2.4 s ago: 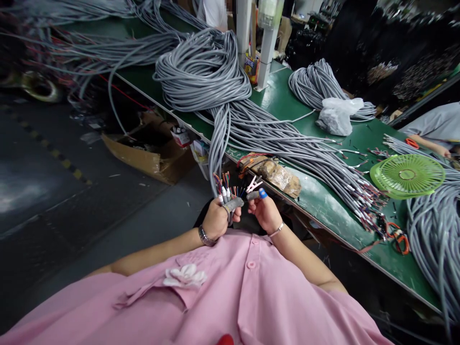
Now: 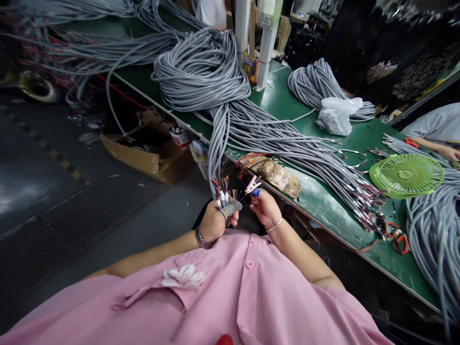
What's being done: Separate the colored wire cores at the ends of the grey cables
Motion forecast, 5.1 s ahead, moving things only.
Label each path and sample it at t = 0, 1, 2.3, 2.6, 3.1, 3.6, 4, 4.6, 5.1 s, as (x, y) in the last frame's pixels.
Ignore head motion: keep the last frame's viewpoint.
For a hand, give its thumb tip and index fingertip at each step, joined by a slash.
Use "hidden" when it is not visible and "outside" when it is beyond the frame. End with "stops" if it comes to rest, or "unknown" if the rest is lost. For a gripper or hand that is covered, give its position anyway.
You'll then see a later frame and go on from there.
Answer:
bunch of grey cables with colored wire ends: (214, 171) (214, 170) (212, 170) (213, 170) (212, 175) (210, 185) (212, 182) (210, 181) (211, 176)
left hand: (238, 205)/(237, 208) (240, 201)/(239, 204) (241, 201)/(238, 200) (234, 196)/(239, 200) (241, 211)/(248, 216) (249, 223)/(248, 241) (249, 221)/(251, 226) (247, 224)/(245, 226) (239, 210)/(237, 219)
right hand: (253, 192)/(256, 195) (266, 178)/(252, 185) (267, 178)/(252, 184) (263, 186)/(254, 191) (263, 206)/(258, 203) (253, 224)/(249, 215) (252, 217)/(251, 219) (242, 216)/(246, 213) (244, 210)/(248, 213)

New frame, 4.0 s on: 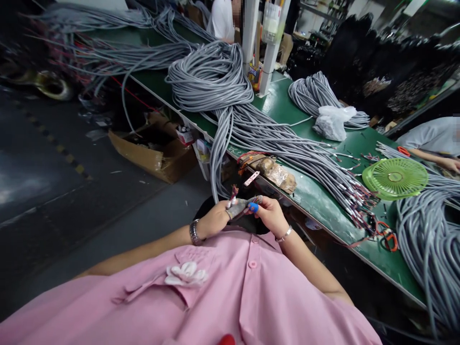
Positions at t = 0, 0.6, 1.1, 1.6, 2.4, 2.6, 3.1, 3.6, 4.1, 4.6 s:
left hand: (246, 207)/(248, 213) (245, 212)/(242, 214) (238, 198)/(236, 208) (239, 200)/(238, 205) (240, 198)/(238, 202) (240, 199)/(238, 203) (242, 200)/(240, 205) (239, 194)/(237, 200) (242, 191)/(243, 197) (245, 193)/(244, 198)
right hand: (249, 204)/(248, 206) (241, 202)/(245, 202) (242, 198)/(246, 202) (241, 196)/(242, 194) (244, 195)/(246, 197) (244, 194)/(244, 195) (244, 193)/(244, 196) (264, 181)/(252, 186) (262, 174)/(250, 182) (263, 170)/(250, 176)

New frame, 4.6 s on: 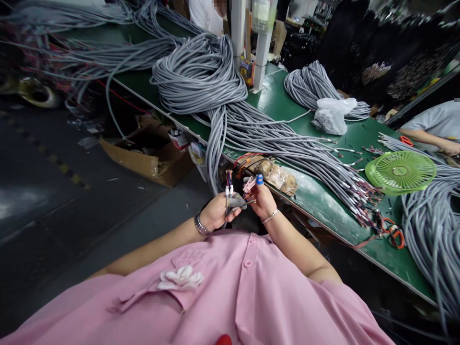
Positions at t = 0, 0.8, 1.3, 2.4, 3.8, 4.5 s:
left hand: (244, 201)/(243, 206) (243, 197)/(241, 204) (243, 200)/(241, 205) (242, 199)/(241, 203) (242, 199)/(240, 203) (244, 211)/(241, 217)
right hand: (261, 175)/(248, 181) (260, 176)/(247, 182) (263, 175)/(248, 180) (259, 175)/(249, 181) (260, 177)/(250, 181) (242, 204)/(242, 203)

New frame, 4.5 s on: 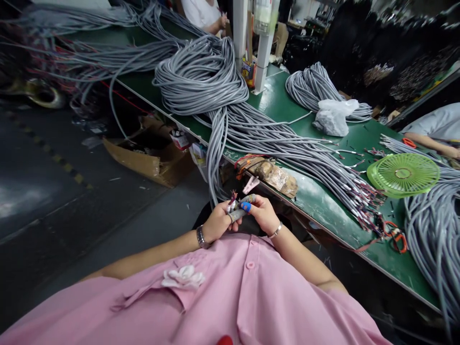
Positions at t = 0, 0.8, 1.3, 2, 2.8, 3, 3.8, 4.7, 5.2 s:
left hand: (244, 213)/(240, 218) (237, 205)/(238, 209) (237, 202)/(238, 207) (244, 198)/(245, 202) (241, 199)/(242, 203) (242, 200)/(242, 204) (238, 202)/(238, 206) stops
right hand: (242, 205)/(242, 204) (242, 202)/(242, 201) (260, 187)/(248, 193) (258, 178)/(248, 184) (258, 178)/(249, 184) (258, 178)/(250, 182) (256, 183)/(245, 189) (242, 200)/(242, 201) (250, 200)/(247, 199)

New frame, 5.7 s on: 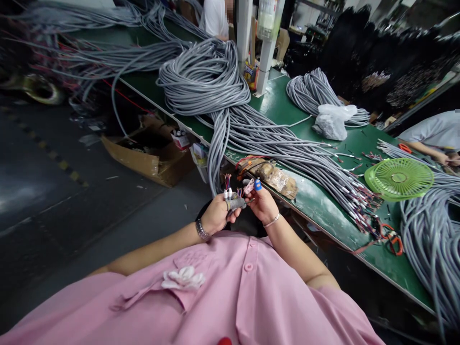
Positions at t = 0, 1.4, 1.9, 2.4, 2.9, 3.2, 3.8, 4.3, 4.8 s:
left hand: (243, 200)/(242, 205) (241, 207)/(238, 212) (239, 201)/(238, 206) (244, 200)/(242, 205) (243, 200)/(241, 205) (237, 205)/(235, 211) (238, 205)/(237, 211) (235, 201)/(234, 206) (238, 201)/(237, 206)
right hand: (256, 181)/(248, 186) (242, 199)/(245, 199) (261, 183)/(251, 188) (259, 178)/(250, 184) (260, 178)/(250, 184) (255, 200)/(248, 198) (243, 200)/(245, 202) (251, 196)/(248, 201) (262, 185)/(249, 190)

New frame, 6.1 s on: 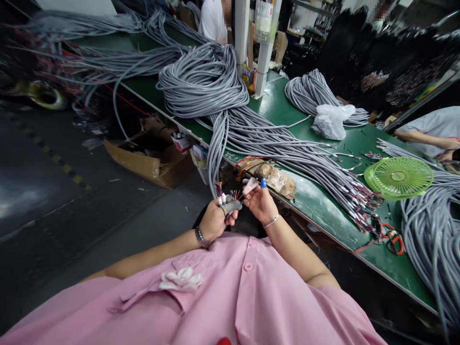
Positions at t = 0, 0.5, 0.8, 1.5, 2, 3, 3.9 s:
left hand: (238, 202)/(237, 208) (238, 197)/(238, 201) (239, 199)/(239, 204) (242, 212)/(239, 220) (238, 206)/(237, 213) (241, 200)/(239, 205) (237, 202)/(236, 206)
right hand: (261, 179)/(248, 184) (258, 180)/(249, 184) (259, 179)/(248, 183) (241, 204)/(242, 204) (242, 201)/(243, 202) (259, 181)/(247, 186) (257, 182)/(248, 186)

